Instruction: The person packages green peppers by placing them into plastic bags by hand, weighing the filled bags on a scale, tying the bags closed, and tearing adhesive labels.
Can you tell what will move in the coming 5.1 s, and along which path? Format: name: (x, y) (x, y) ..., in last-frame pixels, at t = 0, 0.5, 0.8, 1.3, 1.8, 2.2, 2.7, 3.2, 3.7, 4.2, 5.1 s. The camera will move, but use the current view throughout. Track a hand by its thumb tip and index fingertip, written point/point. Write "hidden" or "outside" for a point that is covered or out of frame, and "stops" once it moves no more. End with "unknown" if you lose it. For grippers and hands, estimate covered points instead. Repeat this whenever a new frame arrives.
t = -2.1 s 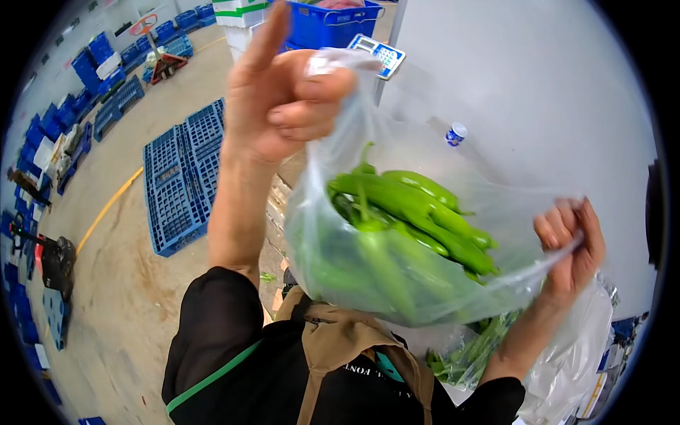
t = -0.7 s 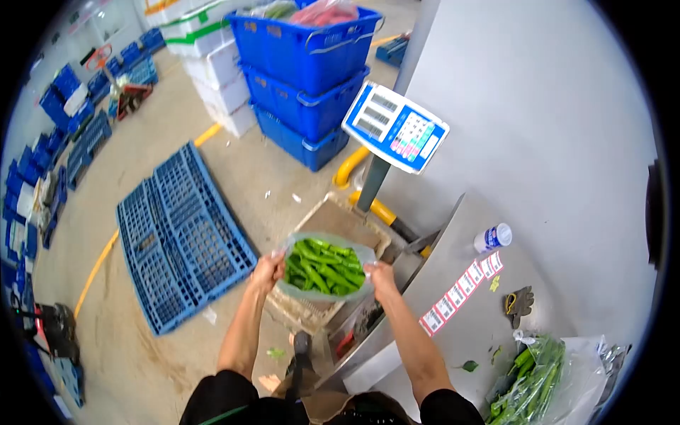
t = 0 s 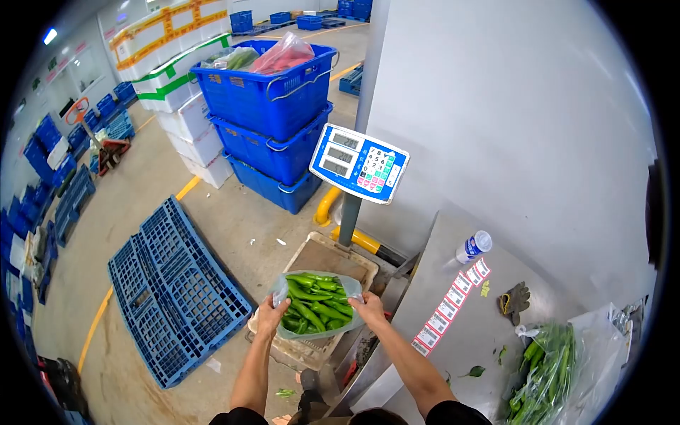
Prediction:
long green pepper: hidden hidden hidden hidden hidden (515, 363) (308, 325) (321, 335) (301, 322) (306, 329) hidden
left hand: (288, 300)/(283, 294) (274, 305)/(258, 299) (276, 307)/(255, 300) (274, 337)/(261, 326) (280, 333)/(266, 324) (288, 316)/(266, 306) (278, 307)/(277, 308) (288, 307)/(288, 307) (272, 306)/(274, 308) (274, 310)/(275, 311) (285, 321)/(269, 313)
right hand: (350, 300)/(358, 296) (495, 371)/(504, 362) (513, 382)/(521, 377) (534, 351)/(539, 350) (524, 339)/(539, 338) (496, 389)/(514, 369) (335, 338)/(322, 311) (379, 349)/(383, 336) (322, 327)/(320, 318) (324, 335)/(305, 328) (459, 339)/(464, 329)

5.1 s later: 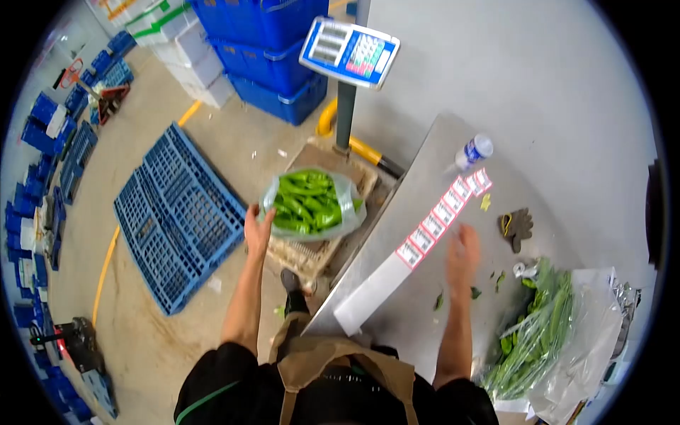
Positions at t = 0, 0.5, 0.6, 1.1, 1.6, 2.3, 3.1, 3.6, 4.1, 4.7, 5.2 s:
small clear bag filled with green peppers: (311, 203) (296, 202) (290, 197) (292, 195) (295, 198) (299, 201) (300, 199) (301, 200) (305, 203) stops
left hand: (272, 212)/(257, 205) (250, 200)/(254, 212) (238, 177)/(246, 184) (254, 184)/(264, 182) (296, 196)/(304, 190) (280, 195)/(280, 194) (292, 181)/(294, 178) (288, 186)/(284, 191) (291, 197)/(295, 198) (284, 195)/(287, 191) (289, 188)/(291, 185)
right hand: (453, 238)/(460, 227) (334, 178)/(334, 183) (333, 156)/(332, 162) (316, 178)/(317, 185) (298, 186)/(300, 182) (293, 198)/(300, 204) (299, 215)/(300, 213) (297, 194)/(292, 189) (292, 202)/(295, 197) (295, 199)/(295, 197) (298, 201)/(298, 199)

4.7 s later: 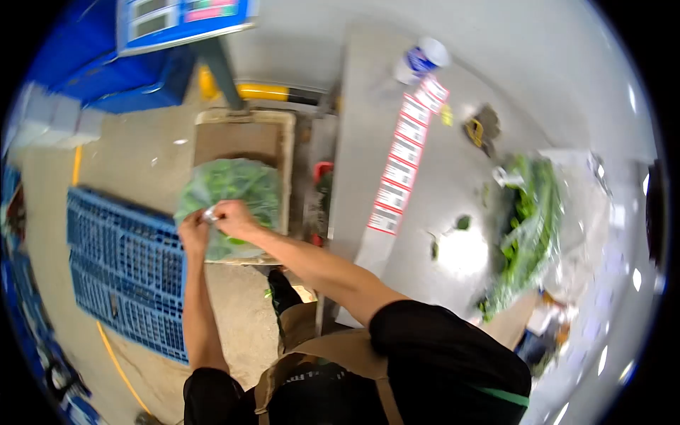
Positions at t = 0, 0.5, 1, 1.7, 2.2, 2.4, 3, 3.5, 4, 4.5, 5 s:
red-bordered barcode label: (384, 220) (384, 220) (384, 220) (384, 220) (384, 220) (387, 223) (393, 233) (395, 208) (280, 117) (244, 171) (243, 180)
long strip of barcode labels: (384, 220) (384, 220) (384, 220) (384, 220) (384, 220) (389, 221) (391, 226) (391, 216) (391, 200) stops
left hand: (203, 218)/(203, 210) (202, 211)/(202, 206) (207, 203)/(208, 199) (207, 208)/(204, 198) (379, 252)/(372, 235) (376, 246)/(376, 239) (380, 251)/(377, 241) (392, 255)/(389, 237) (331, 252)/(317, 237) (234, 230)/(223, 206) (228, 222)/(224, 202)
right hand: (218, 221)/(216, 218) (222, 220)/(220, 218) (229, 231)/(226, 229) (264, 281)/(249, 276) (412, 236)/(413, 226) (401, 238)/(404, 228) (402, 252)/(407, 243) (413, 220)/(410, 222) (288, 131)/(289, 127) (238, 160)/(244, 143) (298, 215)/(290, 191)

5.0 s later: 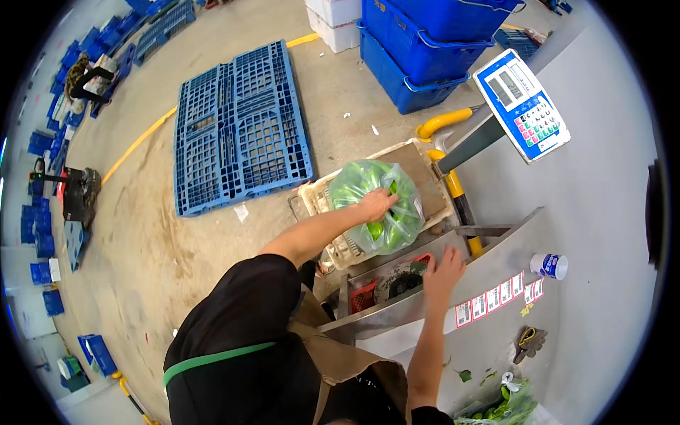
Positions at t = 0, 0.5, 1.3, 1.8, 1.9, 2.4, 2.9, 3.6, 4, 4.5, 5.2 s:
small clear bag filled with green peppers: (375, 205) (370, 206) (257, 119) (251, 112) stops
red-bordered barcode label: (415, 207) (411, 210) (269, 121) hidden hidden hidden hidden hidden hidden hidden hidden
small empty clear plastic bag: hidden hidden hidden hidden hidden hidden hidden hidden (392, 361) (381, 355) (349, 367)
left hand: (380, 211)/(394, 200) (373, 214)/(378, 206) (248, 114)/(251, 113) (258, 159)/(258, 159) (268, 182)/(268, 183) (263, 275)/(266, 271) (294, 383)/(299, 382) (329, 397)/(330, 394) (350, 393)/(348, 391) (381, 364)/(379, 360) (325, 383)/(320, 378)
right hand: (432, 260)/(447, 245) (428, 264)/(433, 257) (434, 261)/(434, 257) (433, 272)/(438, 267) (434, 269)/(439, 269) (429, 276)/(434, 268) outside (373, 368)/(374, 367) (379, 358)/(380, 359) (366, 372)/(367, 373) (399, 357)/(403, 357)

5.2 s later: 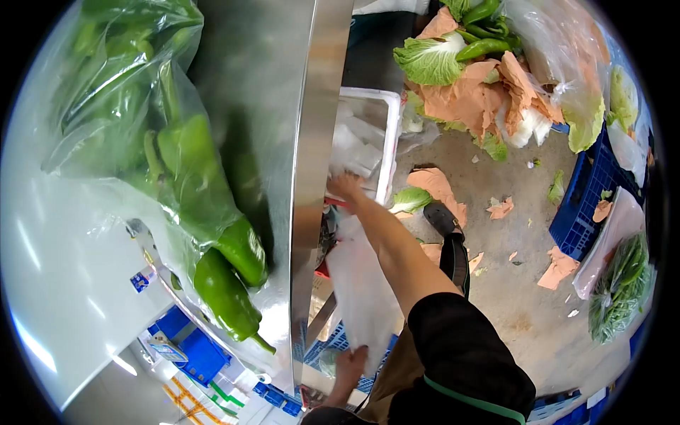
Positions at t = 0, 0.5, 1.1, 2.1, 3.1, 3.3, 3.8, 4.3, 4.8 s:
small empty clear plastic bag: (361, 287) (378, 339) (393, 360) (202, 411) (211, 370) stops
large clear plastic sack: (133, 112) (133, 112) (133, 112) (133, 112) (114, 128) (106, 129) (19, 176) hidden hidden
heap of green peppers: (138, 117) (138, 117) (138, 117) (138, 117) (125, 127) (115, 126) (65, 209) (74, 262) (61, 295)
long green pepper: (226, 294) (226, 294) (226, 294) (226, 294) (224, 238) (232, 232) (303, 162) stops
left hand: (364, 348)/(362, 353) (362, 382)/(364, 380) outside/(331, 422) outside (175, 313)/(154, 296) (175, 320)/(148, 298) (162, 303)/(131, 284) (172, 292)/(158, 280) (175, 286)/(168, 277)
right hand: (325, 188)/(328, 167) (399, 248)/(405, 269) outside/(400, 385) (190, 373)/(225, 227) (29, 110)/(38, 93) unknown

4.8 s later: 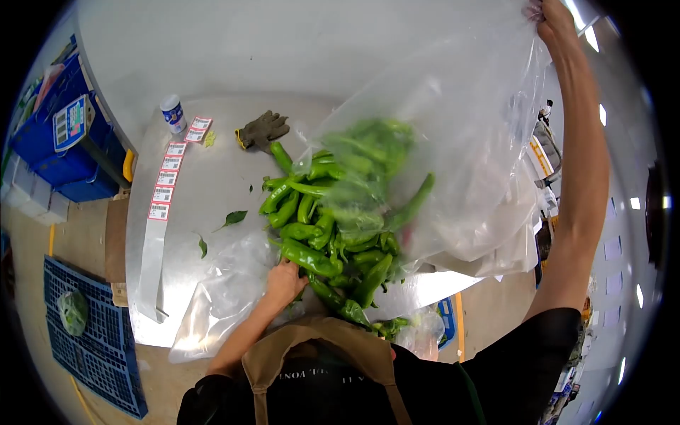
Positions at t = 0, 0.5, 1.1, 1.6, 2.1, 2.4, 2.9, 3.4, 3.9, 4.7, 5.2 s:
large clear plastic sack: (436, 143) (454, 95) (500, 111) (505, 166) (530, 236) (546, 236) (539, 290) (553, 277) (523, 279) (486, 311) (440, 321)
heap of green peppers: (342, 218) (361, 192) (335, 209) stops
long green pepper: (351, 311) (351, 311) (351, 311) (351, 311) (351, 311) (351, 311) (357, 321) (323, 296) (327, 304) (335, 319) (335, 319)
left hand: (305, 280)/(296, 264) (305, 278)/(294, 262) (304, 276)/(294, 247) (305, 276)/(295, 245) (307, 283)/(291, 261) (306, 295)/(290, 271) (351, 332)/(359, 314) (319, 305)/(320, 287) (382, 319)/(381, 297) (391, 281)/(393, 288) (406, 288)/(393, 282)

